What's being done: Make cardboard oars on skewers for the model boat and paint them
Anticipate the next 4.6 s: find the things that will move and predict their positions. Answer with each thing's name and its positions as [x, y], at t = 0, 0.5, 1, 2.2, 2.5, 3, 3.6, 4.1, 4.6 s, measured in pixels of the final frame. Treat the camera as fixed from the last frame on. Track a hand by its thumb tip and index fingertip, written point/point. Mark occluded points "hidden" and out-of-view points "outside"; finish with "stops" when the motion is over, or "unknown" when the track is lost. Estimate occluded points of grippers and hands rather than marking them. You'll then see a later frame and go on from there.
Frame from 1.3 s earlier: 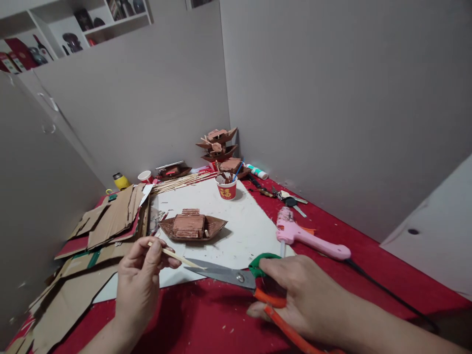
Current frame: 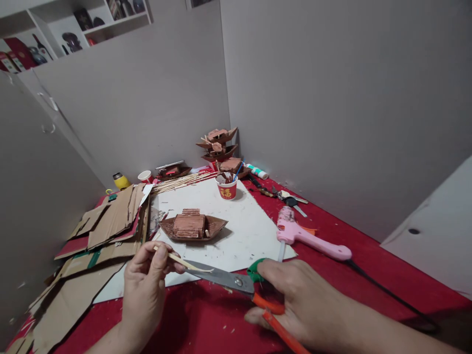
wooden skewer: [181, 262] [180, 262] [181, 262] [181, 260] [186, 263] [193, 270] [193, 270] [195, 275] [192, 271]
left hand: [166, 247]/[168, 251] [164, 252]/[168, 257] [164, 250]/[166, 254] [162, 248]/[169, 250] [164, 254]/[171, 253] [166, 253]/[172, 254] [167, 255]/[173, 255] [168, 259]/[175, 259] [170, 257]/[178, 250]
right hand: [249, 312]/[270, 296] [248, 313]/[269, 295] [246, 312]/[272, 295] [250, 308]/[275, 290] [251, 309]/[273, 287] [247, 313]/[271, 294] [246, 315]/[268, 295] [243, 315]/[268, 299] [244, 310]/[270, 295]

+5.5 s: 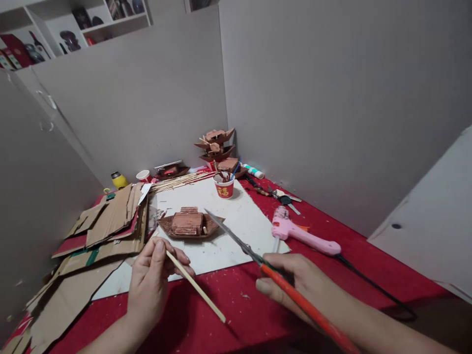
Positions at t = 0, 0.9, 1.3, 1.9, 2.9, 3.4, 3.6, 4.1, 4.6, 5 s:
scissors with green and orange handles: [260, 261] [232, 270] [227, 269] [245, 270] [234, 262] [232, 266] [232, 267] [235, 265] [235, 268] [236, 270]
wooden skewer: [190, 280] [197, 269] [190, 262] [181, 263] [190, 272] [195, 272] [197, 269] stops
left hand: [166, 243]/[172, 254] [191, 255]/[188, 243] [192, 261]/[202, 265] [179, 259]/[183, 257] [181, 267]/[187, 270] [190, 272]/[191, 271] [190, 270]/[195, 271] [187, 268]/[197, 271] [191, 264]/[201, 274] [189, 262]/[199, 274]
right hand: [249, 284]/[281, 290] [216, 298]/[221, 295] [216, 297]/[232, 299] [239, 299]/[263, 294] [234, 282]/[248, 267] [233, 287]/[249, 274] [232, 288]/[250, 277] [237, 295]/[255, 276] [233, 297]/[255, 281] [234, 297]/[257, 286]

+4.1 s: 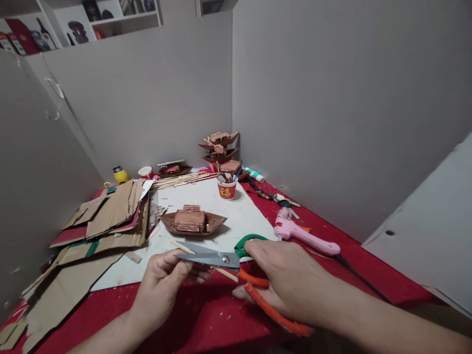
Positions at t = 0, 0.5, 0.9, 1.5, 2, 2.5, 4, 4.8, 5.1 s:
scissors with green and orange handles: [238, 262] [237, 265] [238, 266] [239, 266] [243, 264] [265, 276] [258, 278] stops
wooden skewer: [205, 262] [206, 263] [204, 261] [203, 264] [201, 262] [183, 248] [176, 246] [178, 248] [177, 250]
left hand: [194, 261]/[202, 264] [197, 257]/[206, 267] [195, 255]/[205, 267] [197, 259]/[204, 268] [194, 256]/[199, 256] [182, 242]/[182, 246] [179, 247]/[180, 245] [169, 232]/[170, 241] [167, 236]/[168, 245]
right hand: [239, 290]/[257, 272] [235, 292]/[256, 278] [236, 292]/[258, 283] [238, 285]/[258, 280] [239, 288]/[265, 285] [261, 305]/[289, 298] [254, 304]/[276, 288] [256, 308]/[278, 294] [256, 309]/[274, 291]

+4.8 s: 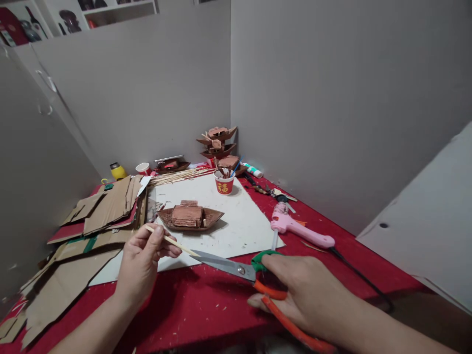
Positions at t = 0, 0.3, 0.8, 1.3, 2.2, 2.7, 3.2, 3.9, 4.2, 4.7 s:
wooden skewer: [174, 243] [173, 244] [173, 246] [175, 249] [175, 246] [180, 251] [181, 250] [188, 252] stops
left hand: [165, 227]/[166, 235] [163, 231]/[164, 240] [163, 231]/[164, 241] [167, 235]/[167, 243] [162, 230]/[169, 238] [163, 233]/[166, 238] [165, 233]/[168, 241] [166, 233]/[169, 239] [168, 235]/[173, 241] [169, 237]/[173, 241]
right hand: [251, 300]/[273, 286] [251, 300]/[269, 283] [246, 301]/[270, 286] [245, 298]/[266, 281] [253, 302]/[273, 282] [246, 299]/[267, 279] [245, 297]/[265, 279] [246, 296]/[269, 281] [246, 296]/[266, 276] [244, 295]/[266, 281]

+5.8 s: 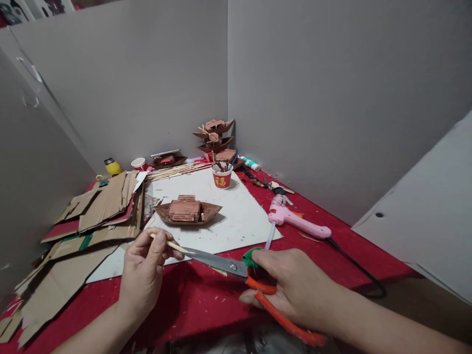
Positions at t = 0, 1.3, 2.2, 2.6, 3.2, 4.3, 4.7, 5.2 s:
scissors with green and orange handles: [246, 270] [247, 267] [225, 256] [215, 241] [237, 234] [239, 228] [248, 232] [245, 222]
wooden skewer: [186, 253] [186, 251] [185, 258] [180, 245] [187, 239] [191, 238] [193, 244] [190, 250]
left hand: [165, 234]/[169, 239] [163, 232]/[170, 238] [161, 231]/[166, 242] [185, 242]/[183, 238] [190, 236]/[188, 241] [193, 235]/[192, 238] [194, 242]/[199, 243] [195, 250]/[203, 246]
right hand: [242, 296]/[264, 283] [243, 295]/[267, 278] [215, 282]/[223, 289] [199, 266]/[210, 277] [209, 247]/[215, 253] [213, 242]/[218, 257] [221, 246]/[222, 255] [223, 243]/[228, 259]

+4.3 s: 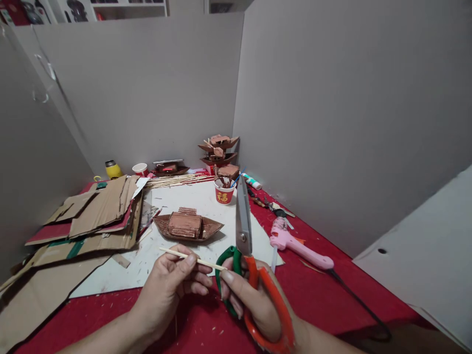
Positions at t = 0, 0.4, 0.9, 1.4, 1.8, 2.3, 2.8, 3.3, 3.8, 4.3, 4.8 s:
scissors with green and orange handles: [246, 253] [255, 258] [253, 247] [247, 250] [239, 290] [251, 290] [248, 285] [245, 284] [245, 283] [248, 280] [248, 285]
wooden skewer: [193, 259] [195, 265] [192, 272] [191, 277] [165, 251] [159, 253] [158, 254] [161, 257] stops
left hand: [197, 255]/[194, 258] [197, 264]/[201, 265] [199, 274]/[206, 269] [200, 275]/[207, 273] [173, 248]/[172, 253] [167, 250]/[169, 256] [166, 254]/[168, 258] [171, 256]/[171, 258] [175, 252]/[174, 257] [171, 252]/[172, 256] [173, 255]/[175, 260]
right hand: [219, 266]/[221, 282] [226, 272]/[224, 281] [228, 269]/[232, 287] [225, 276]/[236, 305] [231, 319]/[254, 315] [251, 323]/[270, 303] [248, 320]/[265, 300] [244, 312]/[264, 296] [239, 309]/[263, 296] [242, 315]/[262, 291] [241, 316]/[260, 294]

